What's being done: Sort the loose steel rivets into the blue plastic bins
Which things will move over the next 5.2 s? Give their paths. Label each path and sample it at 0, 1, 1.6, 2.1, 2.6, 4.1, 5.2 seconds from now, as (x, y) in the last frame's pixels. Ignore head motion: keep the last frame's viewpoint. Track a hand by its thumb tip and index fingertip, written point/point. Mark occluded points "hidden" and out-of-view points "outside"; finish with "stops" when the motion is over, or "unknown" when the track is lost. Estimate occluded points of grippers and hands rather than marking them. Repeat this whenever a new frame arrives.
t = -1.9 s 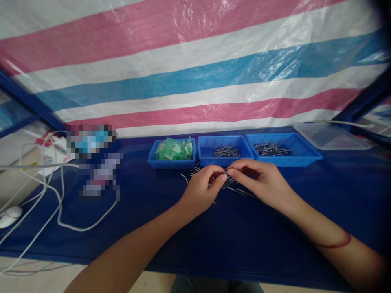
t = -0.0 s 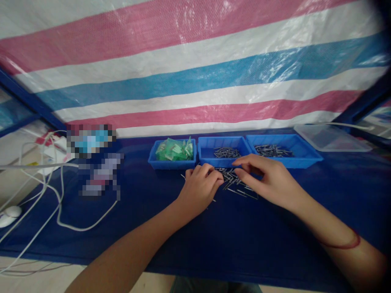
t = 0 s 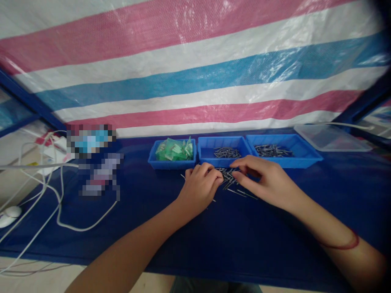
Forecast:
left hand: (222, 180)/(221, 181) (228, 180)/(228, 179) (230, 185)/(228, 182) (227, 177)/(224, 172) (202, 186)/(200, 179) (221, 191)/(213, 178) (221, 172)/(220, 168)
right hand: (235, 174)/(231, 169) (230, 177)/(229, 175) (229, 180)/(227, 180) (234, 175)/(229, 176) (267, 147)/(264, 148) (231, 180)/(233, 185) (227, 176)/(225, 176)

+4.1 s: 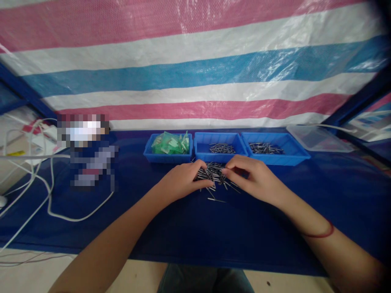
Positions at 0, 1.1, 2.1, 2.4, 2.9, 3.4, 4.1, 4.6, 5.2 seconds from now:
steel rivet: hidden (215, 210) (215, 210) (219, 197) (221, 168) (221, 168) (268, 134) hidden hidden
left hand: (214, 184)/(208, 172) (215, 165)/(215, 162) (217, 220)/(219, 204) (219, 198)/(216, 199) (222, 175)/(219, 176) (223, 176)/(220, 173) (211, 188)/(209, 184) (214, 175)/(212, 177) (219, 173)/(217, 173)
right hand: (224, 173)/(226, 178) (221, 169)/(219, 169) (281, 137)/(281, 129) (258, 147)/(253, 147) (224, 170)/(221, 170) (225, 170)/(224, 171) (274, 137)/(272, 145) (233, 164)/(230, 164) (223, 168)/(224, 170)

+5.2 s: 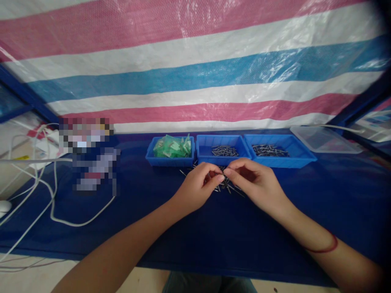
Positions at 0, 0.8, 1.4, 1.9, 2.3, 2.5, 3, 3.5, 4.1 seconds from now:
left hand: (223, 177)/(221, 177) (223, 177)/(221, 171) (218, 191)/(218, 186) (220, 176)/(222, 175) (223, 174)/(224, 172) (223, 175)/(224, 173) (221, 174)/(222, 171) (222, 176)/(222, 175) (221, 192)/(220, 187)
right hand: (227, 172)/(228, 174) (233, 170)/(231, 170) (259, 149)/(260, 144) (226, 180)/(220, 175) (221, 183)/(218, 186) (221, 182)/(219, 186) (223, 179)/(220, 179) (228, 174)/(229, 176) (275, 144)/(275, 141)

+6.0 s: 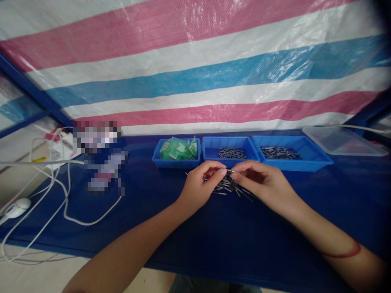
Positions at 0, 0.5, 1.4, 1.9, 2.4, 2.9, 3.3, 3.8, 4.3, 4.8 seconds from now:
steel rivet: hidden hidden hidden hidden (229, 170) (232, 174) (231, 177) (260, 145) hidden hidden
left hand: (225, 172)/(225, 170) (237, 194)/(232, 179) (229, 192)/(226, 188) (229, 178)/(228, 178) (224, 175)/(225, 176) (232, 180)/(232, 178) (236, 186)/(231, 183) (233, 184)/(231, 173) (228, 193)/(227, 190) (228, 192)/(227, 189)
right hand: (232, 176)/(233, 175) (282, 144)/(279, 149) (244, 173)/(240, 175) (230, 187)/(225, 184) (235, 172)/(234, 174) (234, 176)/(234, 178) (235, 179)/(234, 179) (271, 150)/(270, 152) (273, 152)/(268, 153) (243, 174)/(242, 178)

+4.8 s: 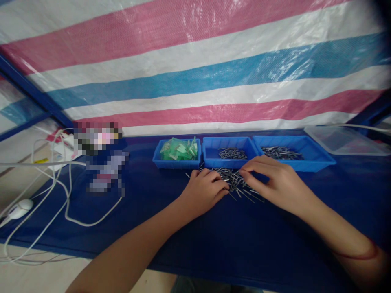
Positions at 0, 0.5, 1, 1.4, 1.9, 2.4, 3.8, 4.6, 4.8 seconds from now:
left hand: (229, 193)/(228, 190) (227, 179)/(228, 178) (235, 185)/(234, 183) (233, 182)/(228, 176) (235, 198)/(233, 186) (229, 192)/(228, 190) (235, 185)/(235, 183) (233, 202)/(230, 192) (230, 195)/(228, 195)
right hand: (243, 175)/(243, 179) (233, 184)/(228, 178) (235, 181)/(232, 180) (239, 179)/(234, 178) (296, 147)/(301, 152) (246, 174)/(245, 176) (234, 180)/(234, 181) (285, 151)/(292, 156) (282, 149)/(280, 151)

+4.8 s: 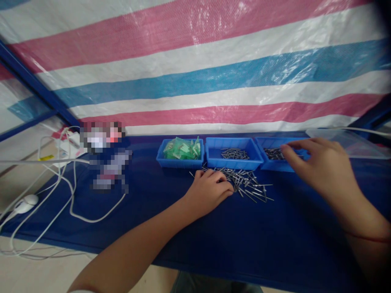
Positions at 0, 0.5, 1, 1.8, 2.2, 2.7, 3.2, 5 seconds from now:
steel rivet: hidden hidden (227, 174) (235, 174) (257, 147) hidden hidden hidden
left hand: (233, 193)/(231, 193) (226, 185)/(230, 186) (225, 171)/(226, 170) (236, 180)/(233, 178) (231, 178)/(232, 172) (228, 183)/(228, 180) (229, 186)/(228, 183) unknown
right hand: (285, 149)/(283, 151) (246, 176)/(244, 179) (233, 180)/(228, 182) (239, 176)/(237, 175) (269, 155)/(267, 160) (257, 163)/(255, 151) (239, 168)/(233, 157) unknown

